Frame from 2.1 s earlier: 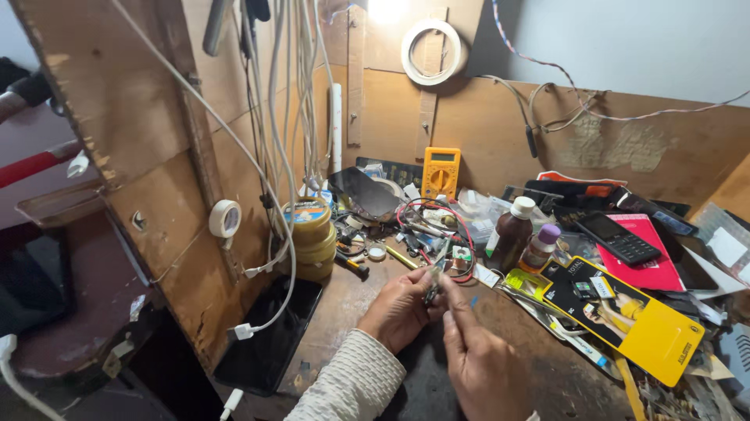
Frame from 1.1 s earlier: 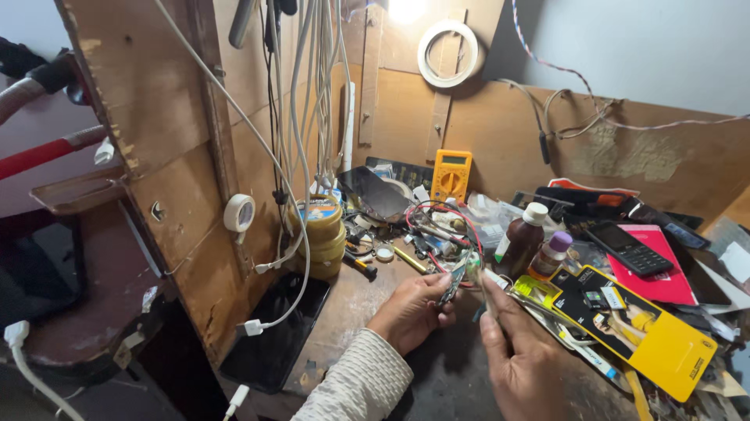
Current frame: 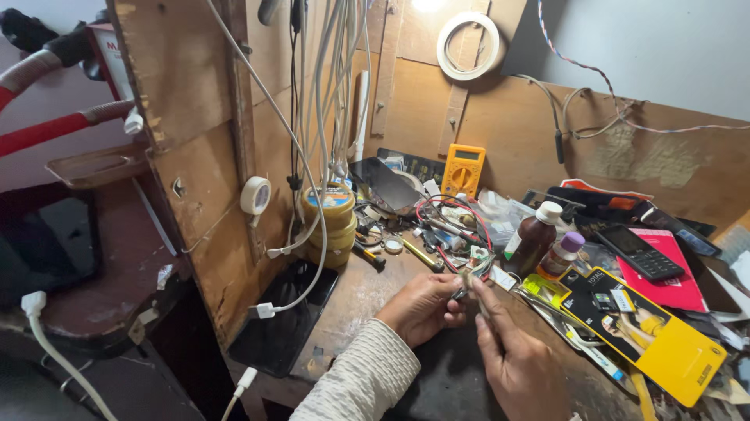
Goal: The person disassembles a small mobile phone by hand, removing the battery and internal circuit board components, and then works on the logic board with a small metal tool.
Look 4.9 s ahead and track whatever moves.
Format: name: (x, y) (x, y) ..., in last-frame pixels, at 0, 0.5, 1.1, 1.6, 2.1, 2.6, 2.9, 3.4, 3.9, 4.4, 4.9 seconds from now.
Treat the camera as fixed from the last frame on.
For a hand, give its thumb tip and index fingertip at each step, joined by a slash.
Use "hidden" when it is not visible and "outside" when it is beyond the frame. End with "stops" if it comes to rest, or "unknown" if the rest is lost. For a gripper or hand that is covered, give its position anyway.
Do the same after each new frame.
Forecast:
worn cleaning toothbrush: (485, 315) (480, 313) (497, 308) (486, 313) (486, 316) (499, 312) (502, 310) (492, 300) (487, 299) (495, 291) (478, 299)
right hand: (479, 327)/(482, 277) (475, 325)/(478, 279) (489, 315)/(490, 274) (479, 324)/(483, 281) (480, 326)/(477, 281) (493, 322)/(491, 280) (498, 318)/(495, 282) (486, 304)/(487, 260) (479, 305)/(479, 262) (488, 299)/(491, 258) (471, 306)/(473, 263)

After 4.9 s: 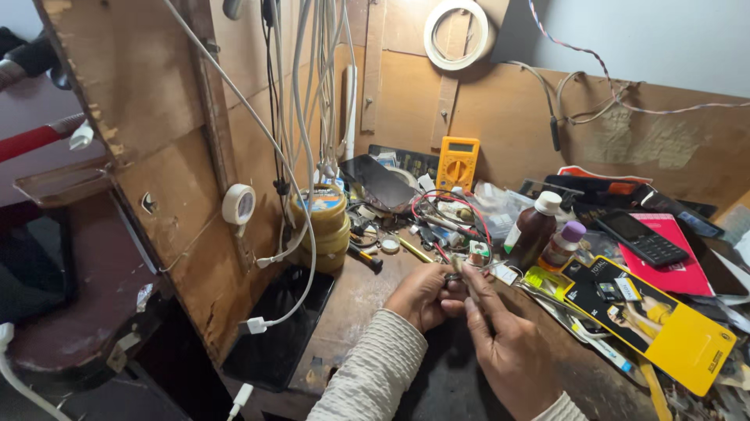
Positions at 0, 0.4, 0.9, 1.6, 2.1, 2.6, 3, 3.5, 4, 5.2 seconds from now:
worn cleaning toothbrush: (476, 299) (470, 304) (472, 302) (473, 306) (471, 305) (474, 303) (472, 303) (471, 302) (471, 300) (494, 295)
right hand: (468, 307)/(468, 263) (464, 315)/(465, 266) (466, 311)/(467, 266) (469, 317)/(468, 269) (464, 318)/(466, 268) (467, 310)/(468, 265) (465, 311)/(465, 267) (465, 314)/(465, 265) (464, 309)/(465, 265) (487, 301)/(490, 260)

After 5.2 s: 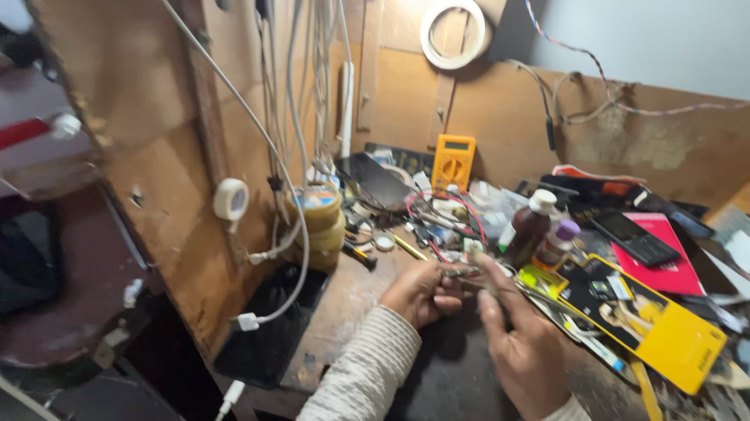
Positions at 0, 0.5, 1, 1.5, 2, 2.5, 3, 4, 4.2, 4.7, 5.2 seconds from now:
worn cleaning toothbrush: (491, 290) (469, 302) (479, 299) (478, 301) (474, 300) (471, 302) (492, 296) (473, 302) (498, 291) (477, 299) (506, 289)
right hand: (484, 296)/(487, 255) (462, 309)/(461, 264) (471, 302)/(467, 261) (470, 308)/(469, 264) (467, 310)/(467, 266) (465, 309)/(463, 265) (481, 299)/(479, 262) (466, 309)/(467, 263) (488, 291)/(493, 250) (469, 304)/(470, 262) (497, 291)/(503, 252)

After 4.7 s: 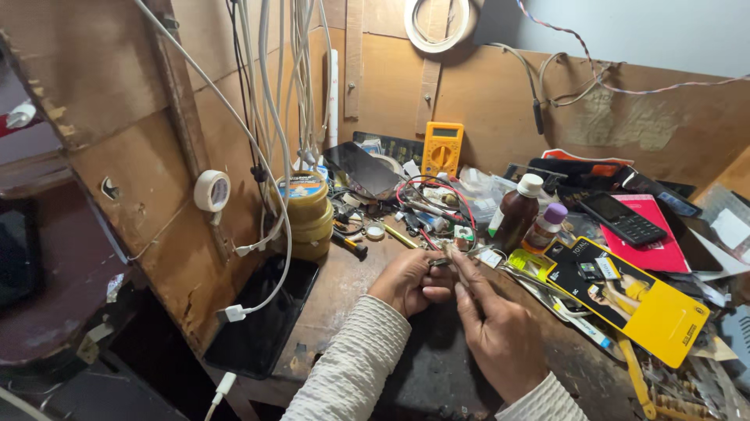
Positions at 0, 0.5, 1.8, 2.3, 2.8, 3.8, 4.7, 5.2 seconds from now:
worn cleaning toothbrush: (466, 287) (495, 276) (462, 285) (462, 286) (463, 287) (482, 278) (458, 287) (461, 283)
left hand: (450, 251)/(447, 255) (450, 249)/(464, 257) (448, 256)/(444, 257) (449, 257)/(444, 257) (451, 258)/(446, 257) (457, 252)/(457, 257) (451, 251)/(447, 258) (451, 254)/(449, 255)
right hand: (459, 292)/(459, 249) (486, 279)/(492, 239) (455, 296)/(458, 254) (454, 298)/(456, 251) (455, 297)/(455, 251) (477, 278)/(476, 241) (452, 299)/(453, 251) (456, 296)/(457, 249)

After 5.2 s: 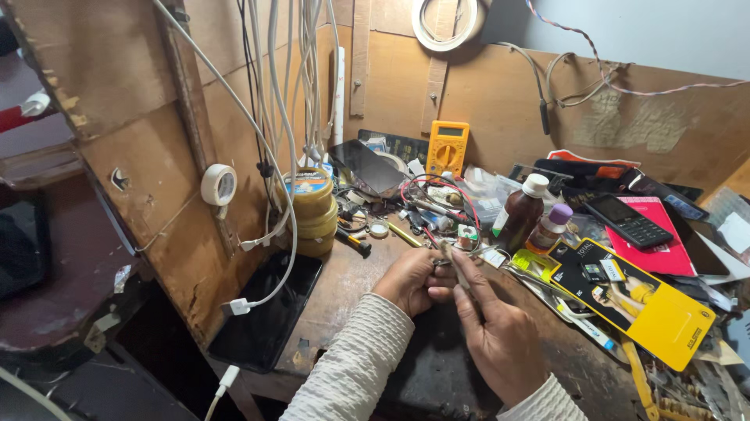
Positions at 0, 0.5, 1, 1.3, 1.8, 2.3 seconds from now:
small phone circuit board: (442, 262) (441, 263) (438, 263) (439, 262) (458, 262) (469, 253)
worn cleaning toothbrush: (463, 283) (461, 285) (458, 288) (460, 287) (518, 273) (515, 301)
left hand: (453, 255)/(451, 256) (454, 253)/(454, 254) (455, 251)/(457, 258) (452, 251)/(450, 258) (450, 253)/(465, 256) (463, 255)/(474, 257)
right hand: (458, 296)/(460, 249) (454, 295)/(456, 247) (451, 298)/(450, 253) (453, 298)/(453, 250) (510, 280)/(528, 247) (511, 307)/(528, 287)

